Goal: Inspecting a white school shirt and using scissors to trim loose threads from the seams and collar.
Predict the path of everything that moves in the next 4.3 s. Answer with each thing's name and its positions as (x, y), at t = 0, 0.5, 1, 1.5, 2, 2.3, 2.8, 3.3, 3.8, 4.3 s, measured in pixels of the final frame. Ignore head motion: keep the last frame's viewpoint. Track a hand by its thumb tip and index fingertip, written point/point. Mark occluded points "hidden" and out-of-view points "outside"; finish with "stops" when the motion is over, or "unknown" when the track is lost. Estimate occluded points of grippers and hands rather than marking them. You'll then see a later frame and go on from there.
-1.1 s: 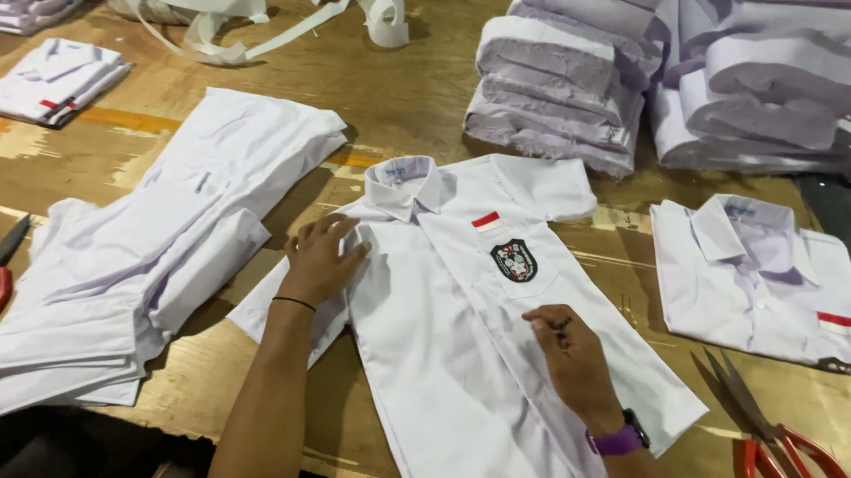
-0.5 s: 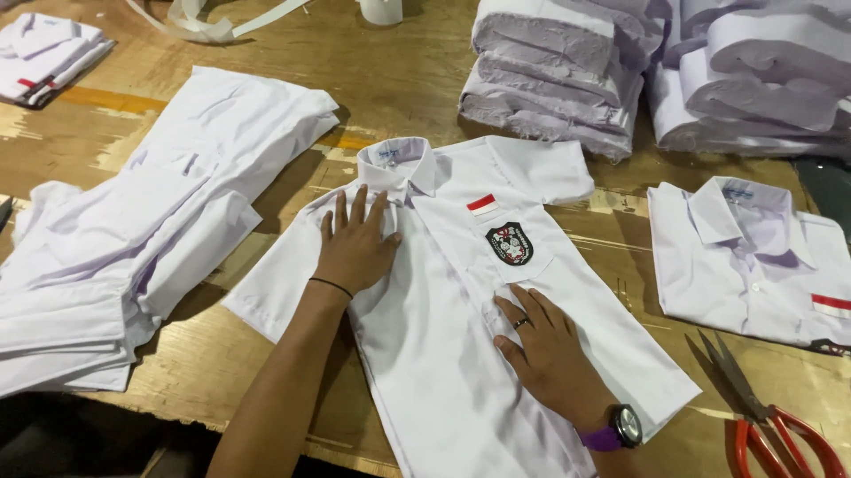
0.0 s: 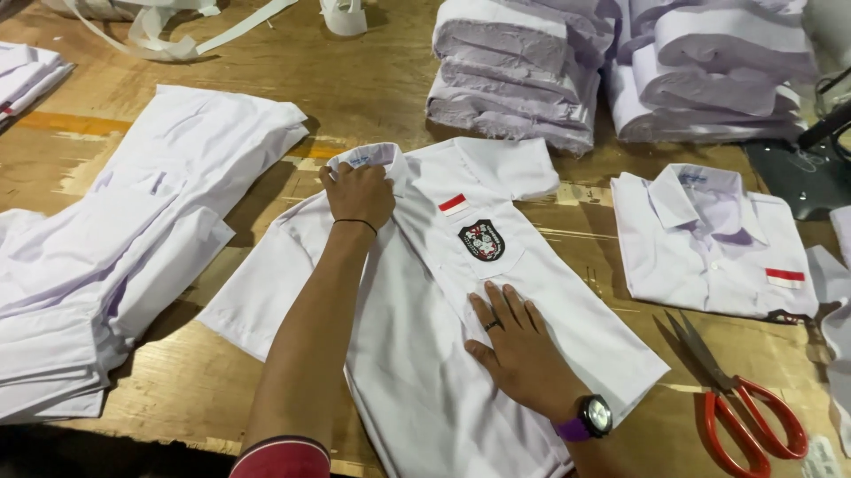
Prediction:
white short-sleeved school shirt with badge: (436, 292) (438, 295) (428, 304) (461, 331) (443, 342) (407, 328) (404, 324) (414, 331) (400, 325) (397, 325)
left hand: (384, 182)/(380, 189) (285, 214)/(271, 211) (225, 297)/(224, 315) (221, 349)/(206, 346) (274, 275)/(266, 267) (273, 295)/(266, 284) (264, 307)/(259, 297) (256, 292)/(260, 292) (274, 296)/(269, 264) (307, 298)/(300, 286)
right hand: (470, 342)/(475, 295) (548, 426)/(565, 368) (577, 426)/(572, 373) (652, 398)/(638, 343) (416, 247)/(401, 227) (289, 250)/(298, 238) (294, 249)/(301, 244) (300, 255)/(304, 246) (296, 233)/(305, 225) (318, 264)/(304, 267)

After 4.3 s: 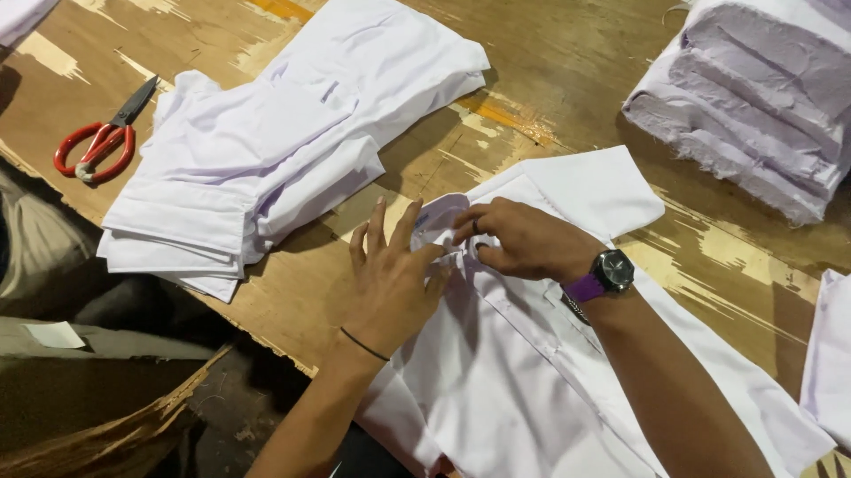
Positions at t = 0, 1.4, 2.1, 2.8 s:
left hand: (445, 273)/(440, 257) (418, 270)/(401, 260) (417, 266)/(390, 223) (445, 266)/(415, 234)
right hand: (475, 247)/(454, 241) (466, 215)/(443, 188) (459, 197)/(452, 183) (437, 182)/(452, 207)

